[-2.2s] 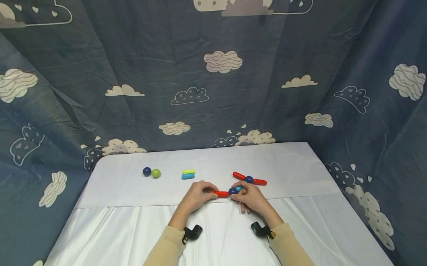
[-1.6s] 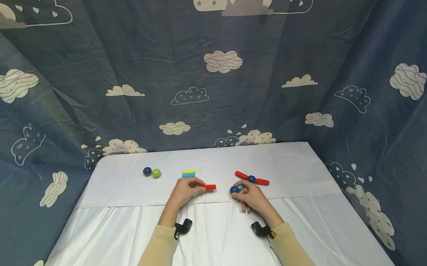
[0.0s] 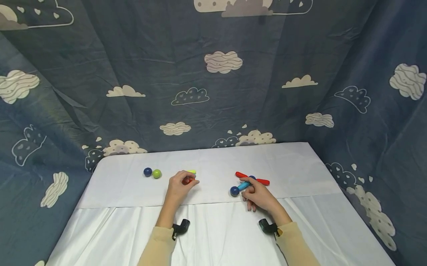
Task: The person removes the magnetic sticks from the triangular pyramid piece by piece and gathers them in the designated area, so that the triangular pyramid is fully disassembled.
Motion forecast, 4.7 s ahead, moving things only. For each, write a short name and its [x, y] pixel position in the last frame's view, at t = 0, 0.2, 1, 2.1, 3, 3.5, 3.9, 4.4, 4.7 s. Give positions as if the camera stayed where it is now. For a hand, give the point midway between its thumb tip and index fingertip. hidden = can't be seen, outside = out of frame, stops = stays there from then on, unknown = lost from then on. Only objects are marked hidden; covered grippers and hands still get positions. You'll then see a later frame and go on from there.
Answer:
dark blue magnetic ball: [234, 191] [234, 192] [226, 196] [204, 177] [134, 166] [137, 171] stops
light blue magnetic stick: [244, 186] [244, 187] [235, 191] stops
red magnetic stick: [242, 175] [242, 175] [242, 175] [242, 175] [242, 175] [242, 175] [242, 175] [242, 175] [228, 186]
red magnetic stick: [263, 182] [263, 182] [263, 182] [263, 182] [263, 182] [263, 182] [263, 182] [263, 182] [250, 183]
dark blue magnetic ball: [252, 178] [252, 178] [252, 178] [252, 178] [252, 178] [252, 178] [252, 178] [252, 178] [239, 184]
left hand: [204, 179] [219, 184] [234, 195] [210, 176] [140, 165] [143, 170] [143, 170] [148, 166] [189, 173]
right hand: [245, 186] [245, 187] [237, 191] stops

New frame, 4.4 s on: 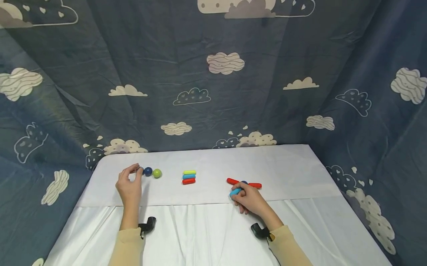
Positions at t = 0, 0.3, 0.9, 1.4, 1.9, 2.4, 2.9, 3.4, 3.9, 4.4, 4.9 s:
light blue magnetic stick: [236, 191] [237, 192] [234, 197] [238, 200] [240, 204] [240, 208] [240, 208] [240, 208] [240, 208] [240, 208] [234, 199]
red magnetic stick: [233, 181] [229, 184] [225, 190] [227, 195] [225, 194] [222, 195] [221, 194] [193, 183] [189, 184] stops
red magnetic stick: [255, 185] [251, 182] [242, 182] [238, 178] [239, 179] [235, 182] [236, 182] [237, 182] [237, 182] [232, 183] [215, 192]
dark blue magnetic ball: [244, 183] [240, 183] [234, 186] [234, 187] [236, 190] [233, 194] [234, 194] [234, 193] [234, 194] [232, 195] [223, 198]
left hand: [148, 166] [189, 173] [229, 190] [232, 196] [230, 193] [227, 194] [225, 193] [199, 184] [193, 184] [202, 180] [218, 187]

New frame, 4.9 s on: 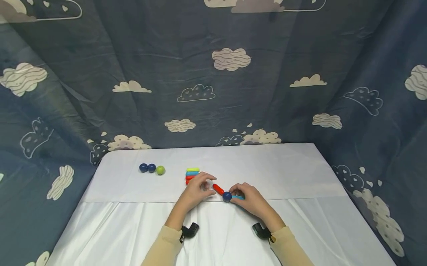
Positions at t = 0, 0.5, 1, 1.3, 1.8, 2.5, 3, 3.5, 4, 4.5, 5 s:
light blue magnetic stick: [238, 197] [236, 198] [238, 196] [239, 196] [239, 195] [239, 195] [237, 194] [235, 194] [229, 189] [233, 187] [232, 187]
red magnetic stick: [218, 190] [215, 192] [218, 193] [218, 194] [208, 189] [192, 186] stops
dark blue magnetic ball: [227, 197] [226, 197] [229, 193] [229, 193] [230, 192] [230, 192] [228, 190] [224, 193] [217, 188] [210, 184] [188, 172]
left hand: [222, 185] [221, 191] [221, 192] [222, 192] [210, 189] [196, 185] [215, 186] [232, 193] [225, 188] [219, 184] [195, 171]
right hand: [236, 195] [232, 197] [235, 194] [235, 193] [237, 192] [237, 192] [234, 190] [232, 189] [239, 188] stops

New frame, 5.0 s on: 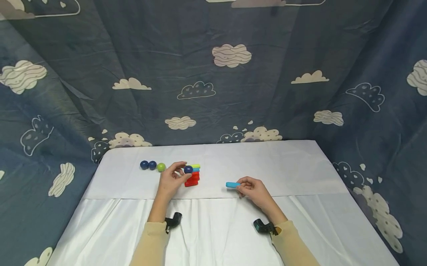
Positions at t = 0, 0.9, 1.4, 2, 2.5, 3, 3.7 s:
light blue magnetic stick: [233, 185] [233, 185] [233, 185] [232, 186] [229, 189] [215, 189] [192, 188]
dark blue magnetic ball: [188, 170] [145, 171] stops
left hand: [195, 169] [152, 170] [152, 169] [201, 168] [231, 187] [218, 189] [195, 187]
right hand: [242, 185] [242, 185] [242, 185] [242, 186] [238, 188] [225, 189] [203, 187]

